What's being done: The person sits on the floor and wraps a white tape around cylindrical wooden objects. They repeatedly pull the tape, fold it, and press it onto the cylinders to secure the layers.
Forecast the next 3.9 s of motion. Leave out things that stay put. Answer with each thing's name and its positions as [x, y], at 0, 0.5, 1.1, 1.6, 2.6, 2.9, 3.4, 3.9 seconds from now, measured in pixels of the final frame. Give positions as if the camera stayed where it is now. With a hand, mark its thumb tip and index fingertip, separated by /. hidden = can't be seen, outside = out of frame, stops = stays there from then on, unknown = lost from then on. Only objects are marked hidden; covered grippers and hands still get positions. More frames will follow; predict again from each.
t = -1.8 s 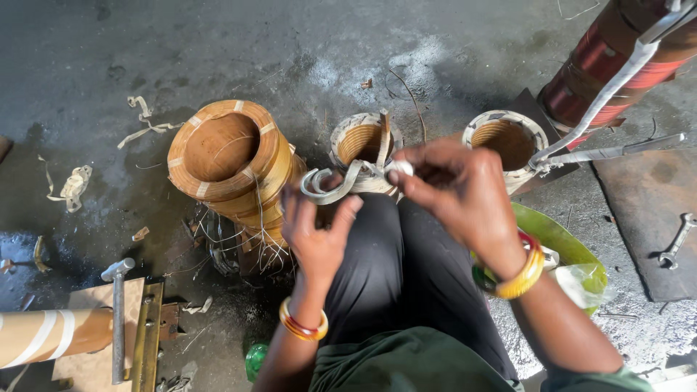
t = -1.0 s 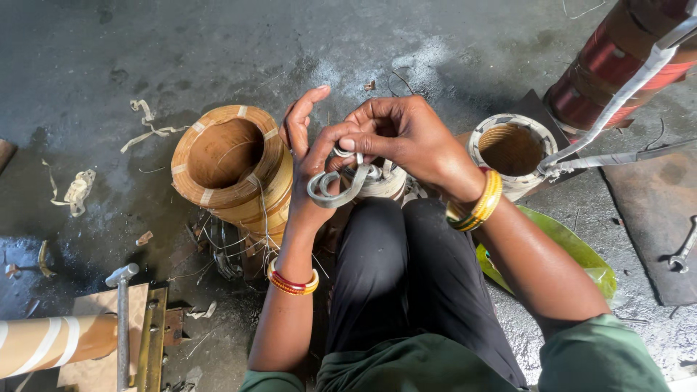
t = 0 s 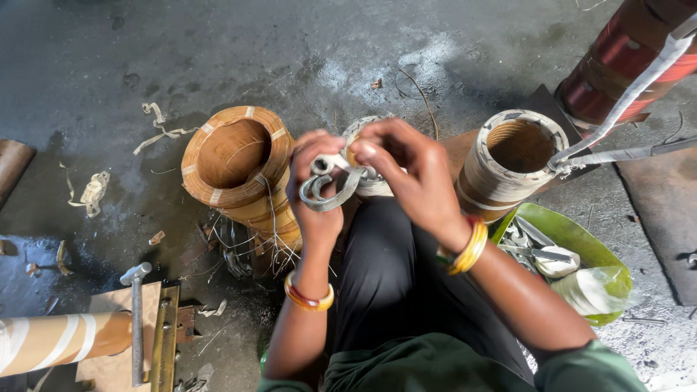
small roll of white tape: [322, 166] [406, 165] [327, 197] [335, 180] [354, 143] [394, 157] [406, 152] [398, 161]
left hand: [343, 171]/[333, 150] [345, 166]/[333, 151] [336, 201]/[324, 185] [379, 158]/[387, 141] [350, 162]/[349, 134] [373, 174]/[392, 154] [392, 205]/[367, 176] [380, 181]/[366, 176]
right hand: [364, 152]/[364, 136] [411, 175]/[403, 147] [387, 195]/[380, 191] [372, 147]/[378, 128] [379, 151]/[382, 138] [376, 161]/[389, 135] [406, 142]/[407, 138] [403, 146]/[407, 141]

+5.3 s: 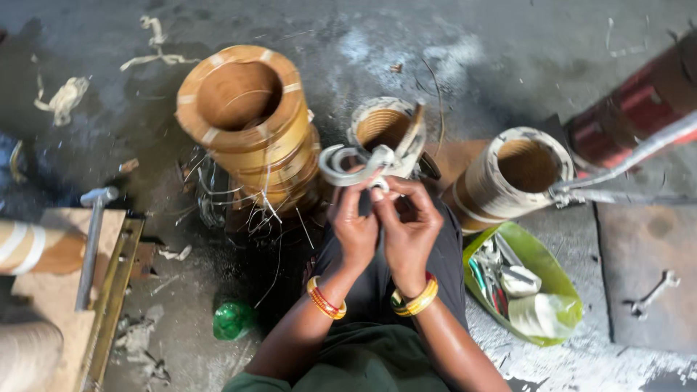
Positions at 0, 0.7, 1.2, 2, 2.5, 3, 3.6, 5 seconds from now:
small roll of white tape: [378, 186] [391, 140] [358, 193] [396, 152] [348, 176] [390, 146] hidden [370, 144]
left hand: [382, 189]/[374, 171] [383, 147]/[393, 131] [373, 190]/[361, 174] [379, 151]/[395, 133] [355, 176]/[348, 157] [379, 145]/[389, 137] [353, 168]/[353, 149] [364, 146]/[367, 135]
right hand: [378, 192]/[383, 184] [392, 139]/[390, 121] [363, 200]/[367, 188] [396, 157]/[398, 140] [379, 182]/[383, 169] [391, 147]/[393, 130] [394, 163]/[392, 156] [387, 143]/[393, 131]

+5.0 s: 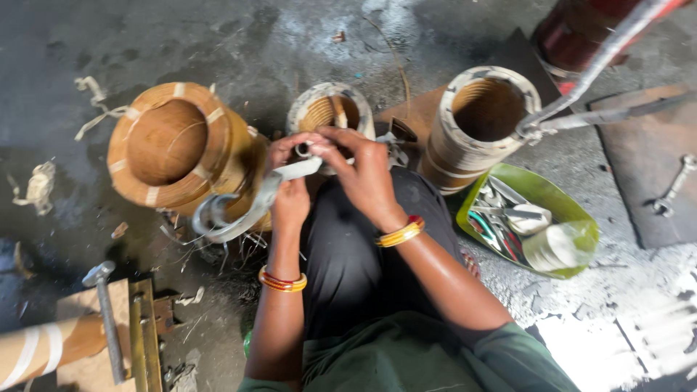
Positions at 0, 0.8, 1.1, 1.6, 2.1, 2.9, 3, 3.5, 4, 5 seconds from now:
small roll of white tape: [304, 149] [333, 180] [320, 181] hidden hidden hidden [314, 132] [337, 168] [333, 178] hidden
left hand: [302, 152]/[300, 139] [336, 188]/[321, 180] [327, 190]/[311, 172] [329, 190]/[311, 176] [289, 203]/[267, 190] [310, 184]/[318, 167] [317, 191]/[322, 174] [322, 178]/[323, 172] [326, 177]/[321, 170] [274, 194]/[281, 178]
right hand: [317, 146]/[320, 129] [334, 186]/[336, 179] [339, 142]/[332, 125] [324, 162]/[300, 178] [312, 172]/[304, 188] [307, 137]/[301, 117] [324, 144]/[317, 123] [340, 171]/[336, 161] [336, 174]/[331, 176] [327, 169]/[328, 168]

